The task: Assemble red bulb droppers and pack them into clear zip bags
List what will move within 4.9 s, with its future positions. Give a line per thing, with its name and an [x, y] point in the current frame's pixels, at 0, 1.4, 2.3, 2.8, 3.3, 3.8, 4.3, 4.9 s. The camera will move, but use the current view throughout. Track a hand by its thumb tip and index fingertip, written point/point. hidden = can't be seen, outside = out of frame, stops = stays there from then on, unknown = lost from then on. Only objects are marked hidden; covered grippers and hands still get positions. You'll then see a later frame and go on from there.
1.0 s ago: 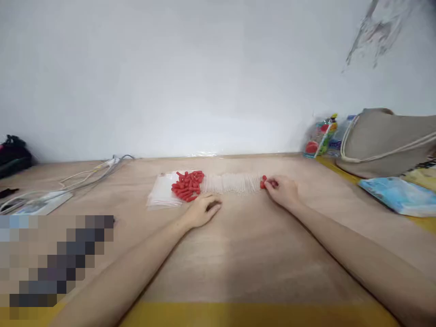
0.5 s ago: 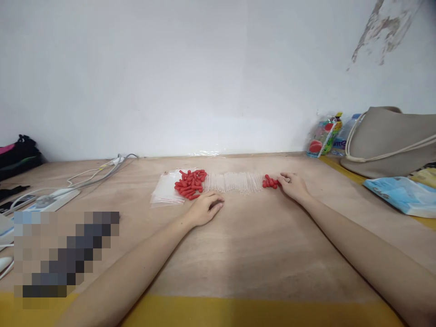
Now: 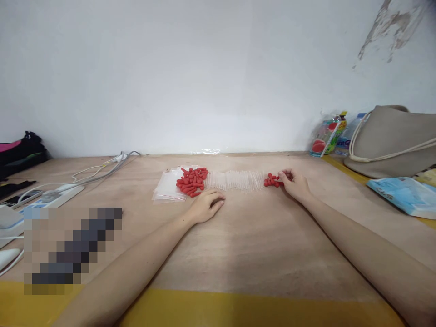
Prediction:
red rubber bulb: [287, 174] [284, 174] [246, 191] [249, 191] [250, 190] [248, 193] [248, 196] [251, 195]
left hand: [222, 202]/[226, 201] [219, 173]/[216, 172] [228, 192]/[235, 189] [227, 191]/[234, 189] [228, 192]/[235, 192] [222, 194]/[234, 193] [221, 196]/[236, 194] [229, 194]/[231, 192]
right hand: [279, 173]/[280, 174] [277, 173]/[278, 173] [242, 193]/[237, 193] [244, 191]/[242, 192] [245, 190]/[242, 192] [244, 193]/[242, 196] [243, 197]/[240, 198] [244, 197]/[243, 196]

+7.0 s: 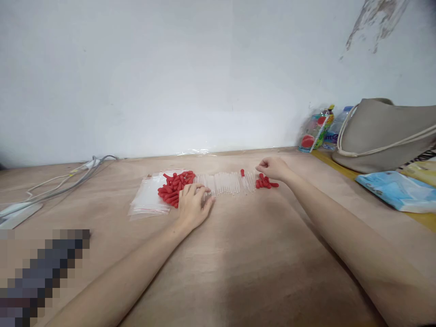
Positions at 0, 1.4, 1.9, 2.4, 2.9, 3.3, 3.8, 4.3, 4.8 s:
red rubber bulb: hidden [251, 171] [237, 198] [236, 200] [237, 205] [235, 206] [238, 202] [238, 205] [247, 170]
clear dropper tube: hidden [217, 191] [225, 199] [225, 201] [226, 204] [226, 207] [225, 202] [225, 206] [239, 185]
left hand: [212, 197]/[210, 192] [216, 190]/[216, 190] [216, 203]/[220, 199] [215, 204]/[224, 200] [213, 207]/[226, 203] [218, 209]/[225, 205] [221, 206]/[220, 204] [223, 209]/[225, 207] [224, 206]/[220, 185]
right hand: [257, 168]/[260, 170] [249, 175]/[245, 169] [236, 202]/[229, 198] [235, 203]/[229, 202] [238, 206]/[232, 206] [236, 210]/[231, 209] [235, 205]/[233, 202] [233, 207]/[231, 206] [246, 165]/[246, 166]

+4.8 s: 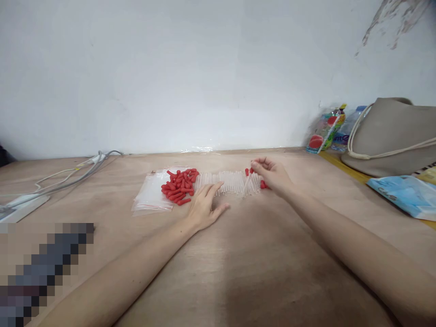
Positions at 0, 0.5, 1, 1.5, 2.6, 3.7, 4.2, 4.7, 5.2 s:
clear dropper tube: [247, 184] [251, 185] [256, 184] stops
red rubber bulb: hidden hidden hidden hidden [278, 178] [238, 193] [240, 196] stops
clear dropper tube: hidden hidden hidden hidden [226, 192] [227, 193] [229, 196] stops
left hand: [228, 205]/[225, 183] [226, 204]/[227, 193] [225, 204]/[227, 198] [227, 199]/[227, 189] [219, 195]/[224, 190] [219, 196]/[224, 192] [218, 199]/[228, 194] [215, 201]/[231, 197] [224, 201]/[227, 196]
right hand: [252, 164]/[252, 165] [252, 165]/[254, 169] [257, 173]/[263, 183] [244, 164]/[246, 174] [274, 176]/[276, 186] [240, 193]/[234, 193] [238, 198]/[234, 197] stops

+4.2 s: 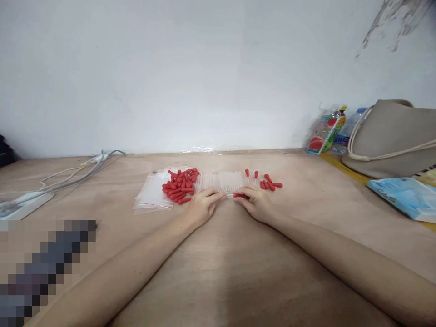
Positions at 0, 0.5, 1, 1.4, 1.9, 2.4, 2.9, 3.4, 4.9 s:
red rubber bulb: [238, 195] [240, 200] [240, 198] [239, 202] [257, 164] [256, 170] [258, 175] stops
clear dropper tube: [228, 195] [230, 200] [228, 198] [228, 202] [244, 172] [254, 183] stops
red rubber bulb: hidden hidden hidden hidden hidden hidden [266, 178] [247, 191] [244, 197]
left hand: [217, 199]/[227, 194] [214, 201]/[230, 197] [223, 201]/[226, 196] [225, 205]/[229, 202] [222, 199]/[222, 182] [224, 202]/[226, 191] [227, 191]/[225, 186] [220, 179]/[214, 179] [219, 202]/[225, 198]
right hand: [237, 197]/[233, 197] [240, 201]/[234, 202] [237, 201]/[235, 199] [236, 204]/[232, 203] [257, 160]/[255, 158] [249, 170]/[250, 169] [265, 178]/[270, 185] [246, 196]/[241, 192] [242, 201]/[239, 200]

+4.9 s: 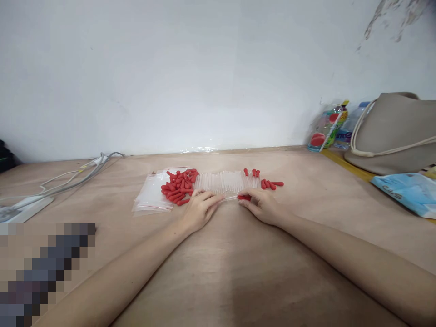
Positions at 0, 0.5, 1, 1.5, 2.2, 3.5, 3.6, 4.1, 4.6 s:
red rubber bulb: [244, 197] [243, 201] [243, 205] [245, 197] [243, 203] [248, 178] [257, 163] [249, 170] [251, 172]
clear dropper tube: [230, 198] [231, 201] [231, 205] [231, 199] [230, 205] [235, 188] [246, 181] [251, 183] [251, 184]
left hand: [219, 202]/[225, 198] [218, 203]/[227, 201] [219, 205]/[228, 204] [222, 202]/[223, 199] [224, 208]/[227, 205] [226, 208]/[224, 186] [224, 204]/[224, 186] [223, 205]/[225, 194] [224, 205]/[226, 200]
right hand: [242, 201]/[239, 200] [242, 204]/[238, 204] [242, 207]/[238, 209] [242, 199]/[240, 199] [238, 206]/[237, 204] [249, 175]/[245, 170] [256, 158]/[256, 151] [249, 166]/[252, 164] [258, 177]/[260, 178]

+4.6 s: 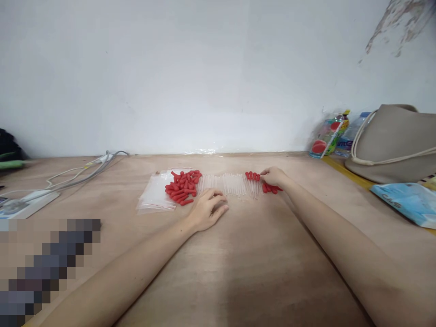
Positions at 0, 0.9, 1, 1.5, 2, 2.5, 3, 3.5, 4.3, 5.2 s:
red rubber bulb: hidden hidden hidden [279, 182] [271, 173] [260, 201] [251, 210] [249, 212] stops
clear dropper tube: hidden [264, 195] [264, 195] [263, 198] [253, 212] [239, 213] [235, 212] stops
left hand: [226, 207]/[228, 202] [234, 206]/[235, 204] [248, 206]/[248, 205] [272, 213]/[267, 209] [246, 224]/[244, 215] [227, 217]/[231, 218] [230, 213]/[233, 213] [231, 215]/[234, 213] [229, 216]/[236, 216] [231, 215]/[233, 213]
right hand: [259, 180]/[261, 182] [269, 181]/[269, 184] [274, 183]/[271, 184] [281, 187]/[274, 181] [271, 176]/[267, 170] [261, 204]/[254, 194] [250, 212]/[246, 210] [248, 213]/[245, 215] [245, 217]/[244, 217] [242, 216]/[240, 216]

